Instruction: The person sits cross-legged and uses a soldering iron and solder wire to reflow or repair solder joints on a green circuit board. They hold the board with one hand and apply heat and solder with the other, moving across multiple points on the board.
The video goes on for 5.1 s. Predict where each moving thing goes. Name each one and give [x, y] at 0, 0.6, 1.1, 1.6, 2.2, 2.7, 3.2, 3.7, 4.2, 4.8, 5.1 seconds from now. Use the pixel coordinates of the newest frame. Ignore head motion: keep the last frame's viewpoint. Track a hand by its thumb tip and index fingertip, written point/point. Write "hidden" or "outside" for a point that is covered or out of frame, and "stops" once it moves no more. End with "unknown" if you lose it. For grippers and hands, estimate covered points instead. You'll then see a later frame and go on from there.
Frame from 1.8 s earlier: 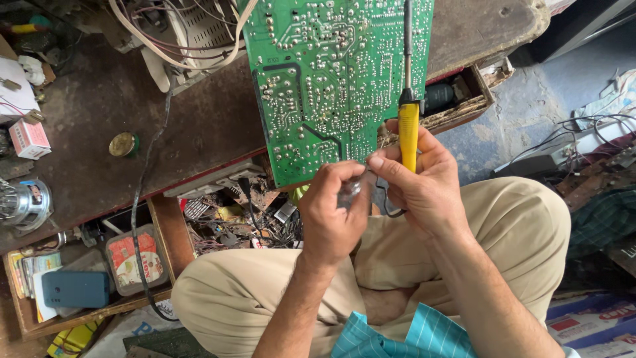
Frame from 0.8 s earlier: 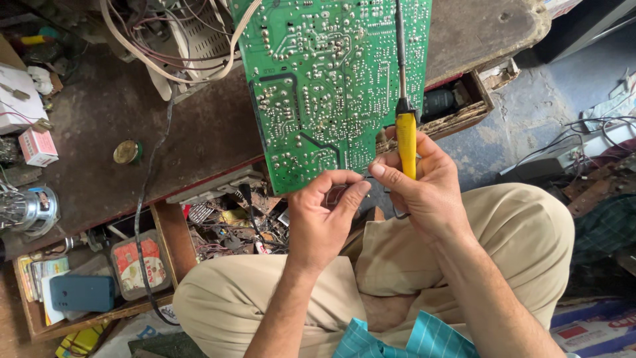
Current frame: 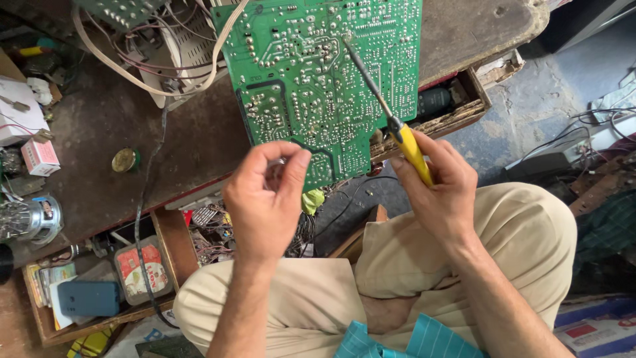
yellow-handled soldering iron: [395, 124] [420, 113] [430, 104] [415, 107] [407, 112] [403, 113] [403, 112] [409, 103] stops
coil of solder wire: [277, 169] [245, 152] [245, 147] [281, 141] [284, 132] [286, 132] [285, 131] [290, 130] [290, 130] [280, 129] [286, 130]
left hand: [303, 155]/[296, 152] [267, 130]/[260, 132] [271, 129]/[263, 132] [299, 130]/[289, 133] [299, 121]/[292, 126] [302, 122]/[293, 126] [302, 122]/[294, 127] [304, 119]/[295, 124] [305, 120]/[296, 124] [298, 117]/[291, 124] [303, 120]/[295, 125]
right hand: [400, 163]/[411, 134] [436, 145]/[450, 122] [445, 127]/[465, 117] [437, 130]/[453, 120] [429, 131]/[444, 122] [424, 131]/[439, 122] [429, 132]/[440, 121] [447, 122]/[448, 114] [445, 115]/[450, 104] [444, 120]/[456, 110] [440, 120]/[451, 108]

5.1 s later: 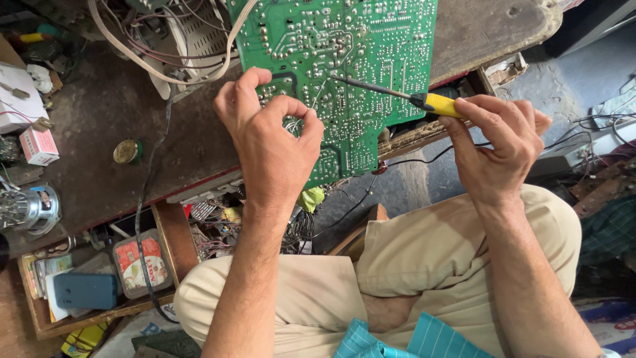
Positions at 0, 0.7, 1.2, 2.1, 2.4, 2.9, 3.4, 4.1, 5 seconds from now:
yellow-handled soldering iron: [418, 100] [415, 102] [423, 98] [444, 108] [406, 143] [402, 138] [400, 137] [394, 143] [395, 142]
coil of solder wire: [292, 125] [295, 126] [291, 126] [294, 136] [299, 141] [301, 137] [302, 137] [298, 136] [304, 135]
left hand: [310, 115]/[302, 121] [309, 116]/[303, 121] [309, 117]/[301, 121] [311, 126]/[302, 131] [313, 131]/[304, 136] [316, 128]/[307, 134] [315, 128]/[306, 134] [310, 124]/[303, 128] [315, 127]/[308, 132]
right hand: [446, 120]/[458, 108] [443, 121]/[454, 110] [448, 120]/[461, 108] [461, 131]/[482, 121] [424, 165]/[439, 152] [418, 161]/[434, 147] [416, 159]/[430, 145] [410, 164]/[419, 150] [412, 162]/[423, 149]

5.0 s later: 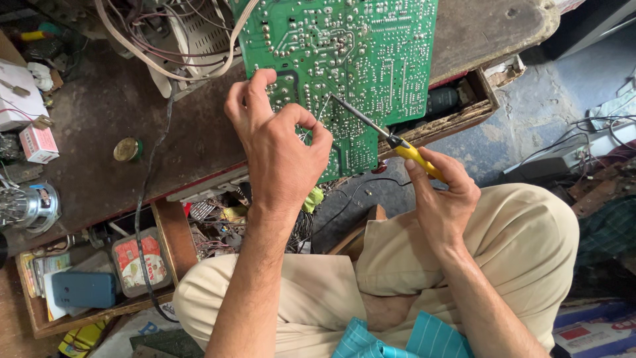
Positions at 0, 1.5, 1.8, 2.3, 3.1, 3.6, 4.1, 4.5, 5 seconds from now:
yellow-handled soldering iron: [395, 142] [394, 141] [394, 141] [394, 141] [393, 141] [417, 137] [390, 162] [381, 161] [377, 165]
coil of solder wire: [304, 134] [296, 133] [295, 133] [295, 133] [292, 134] [292, 127] stops
right hand: [411, 162]/[422, 150] [410, 161]/[421, 149] [409, 160]/[422, 147] [410, 161]/[421, 148] [408, 162]/[420, 149] [431, 166]/[440, 152] [407, 201]/[416, 177] [399, 200]/[404, 175] [391, 210]/[397, 182]

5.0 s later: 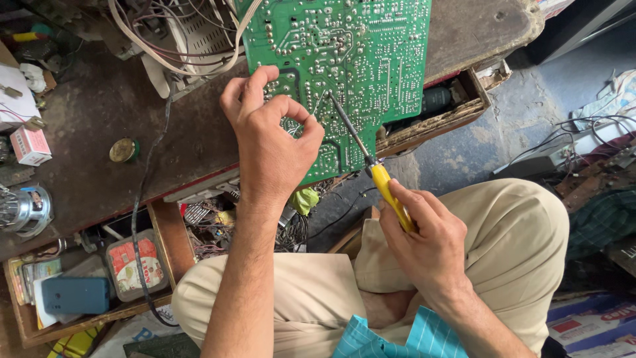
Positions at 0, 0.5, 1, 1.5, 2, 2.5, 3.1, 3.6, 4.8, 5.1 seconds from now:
yellow-handled soldering iron: [372, 164] [369, 163] [401, 139] [396, 139] [390, 139] [388, 139] [388, 138] [392, 133] [387, 137] [386, 138]
coil of solder wire: [291, 126] [291, 128] [301, 132] [299, 132] [299, 133] [300, 133] [301, 131] [296, 132] [291, 134] [243, 137]
left hand: [308, 123]/[302, 125] [307, 122]/[301, 127] [314, 125]/[307, 130] [313, 126]/[306, 131] [313, 128]/[307, 133] [313, 126]/[306, 132] [312, 124]/[307, 130] [310, 124]/[304, 129] [304, 123]/[298, 127] [259, 97]/[252, 104]
right hand: [387, 208]/[392, 181] [382, 206]/[391, 180] [422, 168]/[433, 152] [417, 162]/[427, 147] [410, 161]/[414, 144] [408, 160]/[414, 144] [408, 160]/[414, 142] [413, 154]/[420, 138] [409, 158]/[415, 141] [407, 158]/[414, 141]

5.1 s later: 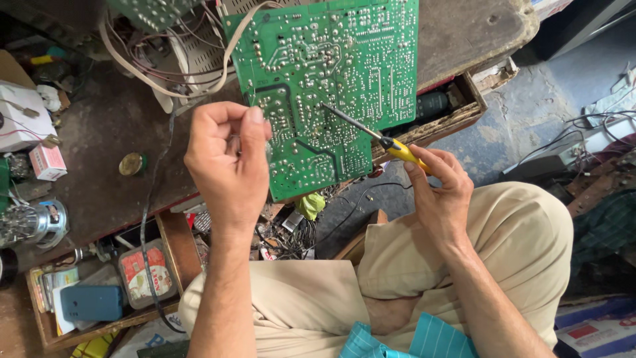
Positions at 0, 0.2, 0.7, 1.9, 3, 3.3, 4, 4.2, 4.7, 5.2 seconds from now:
coil of solder wire: [241, 149] [251, 146] [245, 117] [272, 133] [284, 134] stops
left hand: [256, 110]/[250, 117] [263, 113]/[258, 116] [276, 108]/[265, 108] [294, 130]/[283, 126] [303, 130]/[293, 130] [300, 129]/[293, 130] stops

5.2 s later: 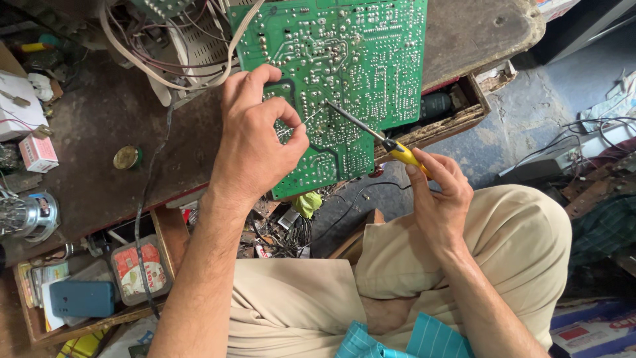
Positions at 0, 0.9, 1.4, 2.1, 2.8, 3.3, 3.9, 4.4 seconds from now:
yellow-handled soldering iron: [390, 144] [417, 129] [399, 128] [396, 127] [393, 126] [404, 124] [394, 126] [389, 134]
coil of solder wire: [283, 130] [282, 120] [287, 122] [290, 122] [292, 121] [285, 122] [286, 124] [284, 128]
left hand: [297, 126]/[291, 128] [299, 112]/[292, 113] [303, 113]/[296, 116] [304, 115]/[297, 118] [306, 114]/[298, 116] [298, 116]/[291, 116] stops
right hand: [410, 167]/[416, 149] [437, 155]/[449, 136] [424, 150]/[433, 134] [419, 150]/[426, 134] [417, 148]/[424, 131] [425, 145]/[434, 128] [417, 148]/[424, 132] [410, 157]/[417, 140]

